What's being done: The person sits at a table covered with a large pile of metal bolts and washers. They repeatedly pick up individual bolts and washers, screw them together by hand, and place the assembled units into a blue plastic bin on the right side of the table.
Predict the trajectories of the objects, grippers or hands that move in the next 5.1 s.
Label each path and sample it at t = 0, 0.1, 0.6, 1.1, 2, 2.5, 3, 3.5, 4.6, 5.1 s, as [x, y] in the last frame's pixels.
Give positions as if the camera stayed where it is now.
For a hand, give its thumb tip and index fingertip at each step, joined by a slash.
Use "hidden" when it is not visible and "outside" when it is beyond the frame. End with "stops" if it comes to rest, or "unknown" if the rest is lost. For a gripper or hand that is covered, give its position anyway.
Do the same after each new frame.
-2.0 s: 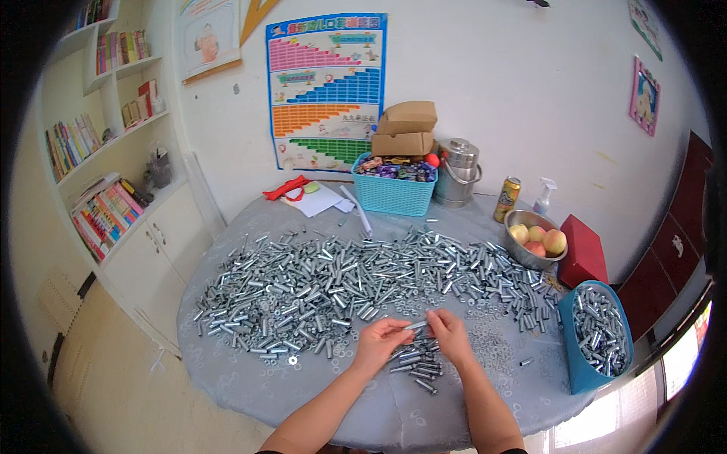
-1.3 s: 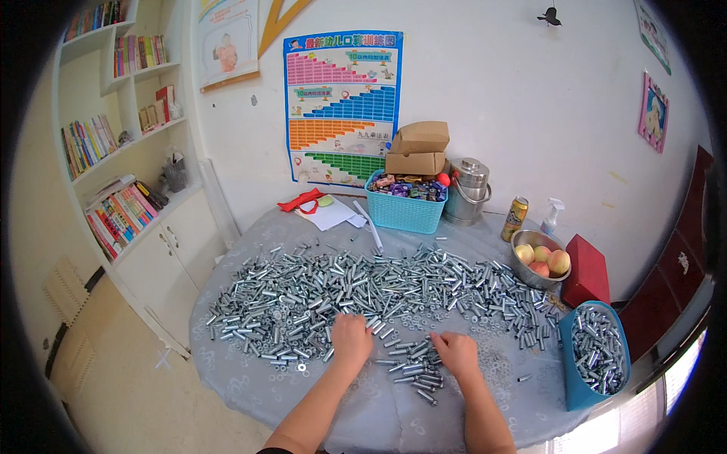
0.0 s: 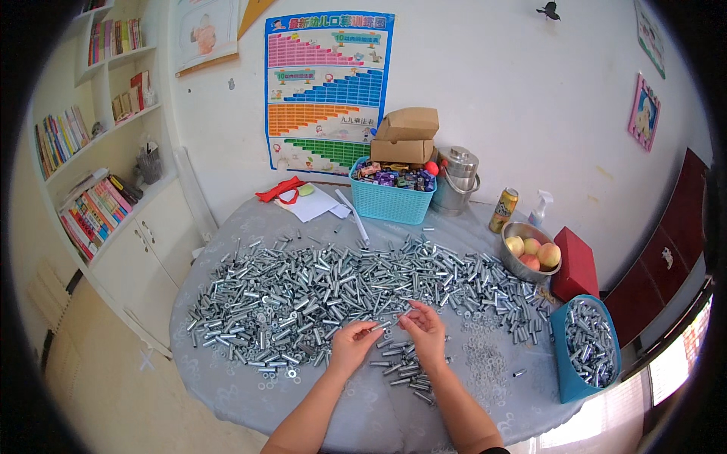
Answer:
small metal washer: hidden hidden hidden hidden hidden hidden [462, 325] [405, 331] hidden hidden
left hand: [380, 332]/[377, 325] [380, 333]/[377, 327] [388, 342]/[386, 332] [378, 335]/[381, 321] [373, 331]/[373, 322] [371, 331]/[371, 321] [371, 331]/[370, 323] [378, 335]/[378, 331] [366, 326]/[370, 326] [366, 325]/[370, 323]
right hand: [402, 320]/[409, 303] [402, 320]/[408, 304] [399, 325]/[400, 317] [402, 326]/[401, 317] [472, 326]/[476, 320] [463, 333]/[463, 326] [463, 331]/[466, 325] [409, 333]/[409, 329] [415, 331]/[413, 318] [403, 322]/[409, 318]

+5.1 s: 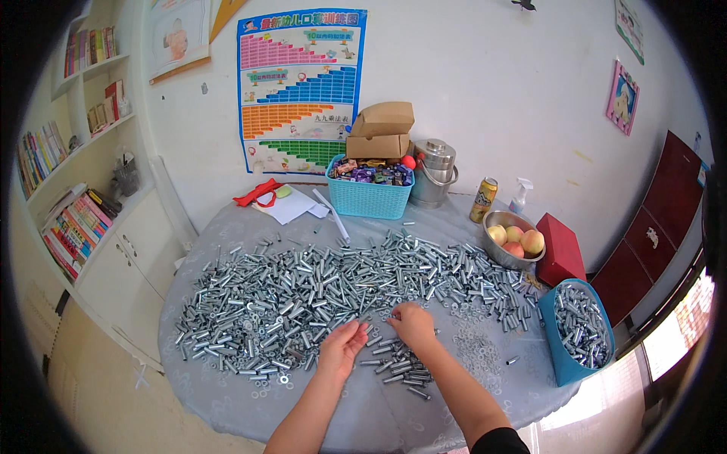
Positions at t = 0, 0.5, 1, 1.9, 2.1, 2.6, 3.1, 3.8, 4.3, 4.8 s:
silver expansion bolt: [365, 326] [375, 330] [384, 332] [380, 331] [387, 339] [405, 348] hidden hidden hidden hidden
small hex nut: [391, 317] [395, 322] [399, 330] [390, 330] hidden hidden hidden hidden hidden hidden
left hand: [352, 325]/[356, 323] [363, 330]/[367, 329] [371, 335]/[372, 332] [369, 335]/[369, 330] [379, 345]/[379, 337] [401, 355]/[399, 346] [326, 350]/[334, 344] [329, 347]/[332, 341] [331, 346]/[336, 339] [346, 331]/[349, 321]
right hand: [389, 319]/[396, 315] [397, 327]/[396, 317] [403, 322]/[398, 333] [395, 329]/[389, 329] [397, 327]/[399, 335] [415, 317]/[421, 328] [376, 326]/[376, 321] [340, 327]/[341, 321] [359, 319]/[357, 304] [395, 331]/[401, 318]

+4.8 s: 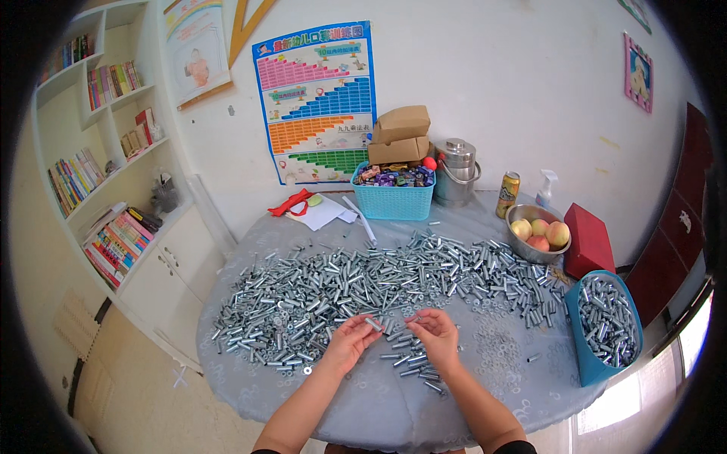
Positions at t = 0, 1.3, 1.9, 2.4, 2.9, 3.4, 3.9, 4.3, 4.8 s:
silver expansion bolt: [374, 325] [389, 326] [391, 330] [395, 333] [398, 334] [404, 333] [392, 324] [394, 325] [404, 332]
small metal washer: hidden hidden [484, 321] [411, 333] [409, 333] hidden hidden hidden hidden
left hand: [367, 326]/[371, 317] [390, 334]/[389, 320] [392, 337]/[391, 323] [384, 330]/[382, 328] [385, 333]/[385, 332] [393, 336]/[395, 337] [381, 328]/[385, 327] [383, 327]/[387, 327] [390, 333]/[392, 333]
right hand: [412, 326]/[419, 313] [477, 313]/[479, 309] [484, 324]/[490, 320] [416, 335]/[415, 330] [413, 336]/[411, 331] [418, 330]/[415, 320] [422, 322]/[431, 319] [417, 321]/[428, 318] [419, 330]/[419, 321]

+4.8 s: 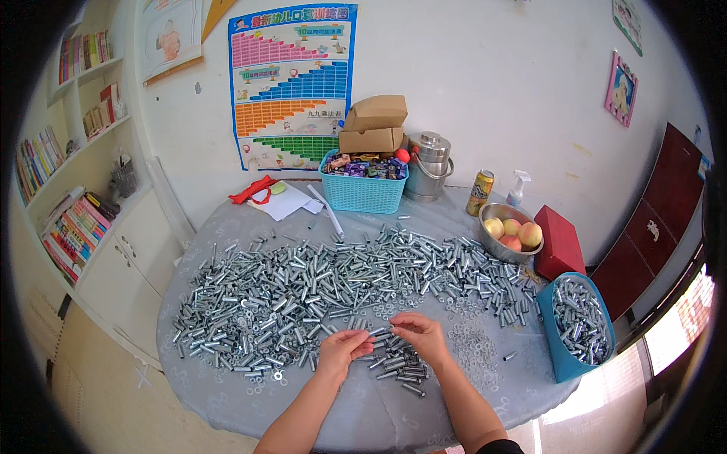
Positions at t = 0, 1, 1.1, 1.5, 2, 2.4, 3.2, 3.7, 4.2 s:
silver expansion bolt: [378, 333] [381, 336] [382, 337] [381, 336] [372, 347] hidden hidden hidden hidden
silver metal sleeve: hidden hidden hidden hidden hidden hidden [423, 295] [393, 321] [397, 319]
left hand: [364, 334]/[365, 333] [363, 334]/[365, 332] [363, 334]/[365, 332] [364, 335]/[365, 331] [378, 351]/[376, 345] [364, 336]/[361, 334] [363, 334]/[361, 332] [359, 330]/[360, 327] [355, 329]/[355, 327]
right hand: [394, 331]/[394, 321] [403, 324]/[394, 332] [403, 323]/[393, 329] [401, 325]/[395, 333] [423, 310]/[426, 301] [418, 288]/[427, 285] [419, 299]/[422, 294] [390, 331]/[391, 318] [396, 325]/[399, 316]

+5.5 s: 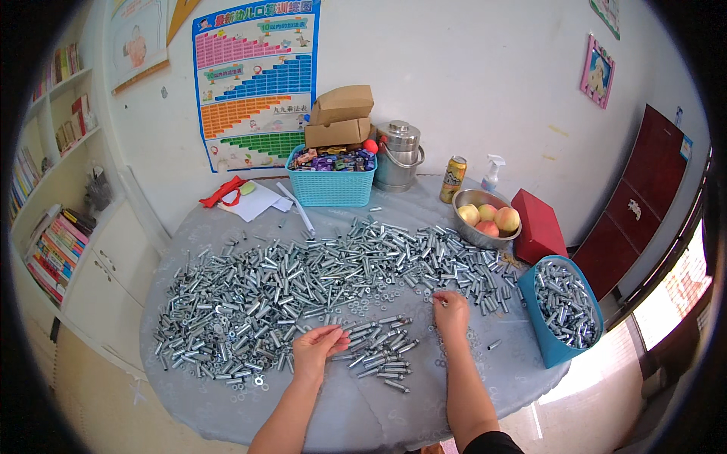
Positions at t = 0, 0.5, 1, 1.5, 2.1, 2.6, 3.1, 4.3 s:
small metal washer: hidden hidden hidden hidden hidden [405, 314] [406, 307] [364, 323]
right hand: [435, 300]/[437, 296] [432, 298]/[436, 298] [425, 304]/[427, 298] [407, 316]/[407, 311] [410, 318]/[411, 311] [406, 318]/[408, 312] [407, 310]/[407, 304] [369, 328]/[369, 322]

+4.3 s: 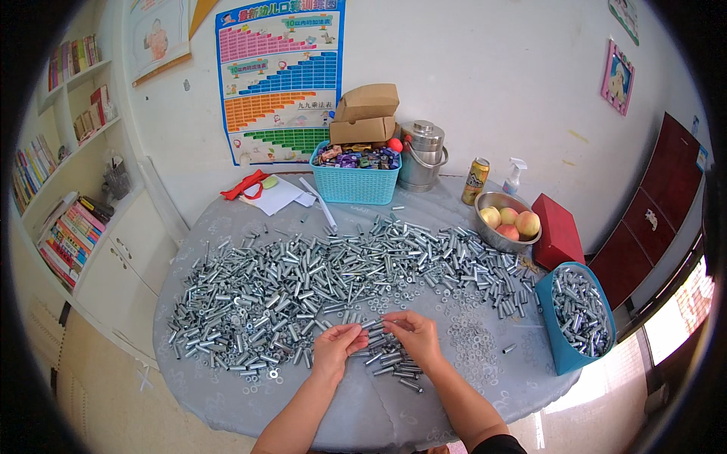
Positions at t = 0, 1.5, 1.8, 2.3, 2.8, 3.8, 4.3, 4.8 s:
small hex nut: hidden hidden hidden hidden [405, 311] [386, 324] stops
right hand: [387, 326]/[388, 320] [387, 326]/[383, 316] [400, 315]/[396, 304] [401, 311]/[408, 302] [406, 311]/[412, 308] [389, 325]/[388, 318] [396, 316]/[390, 328] [394, 316]/[385, 322]

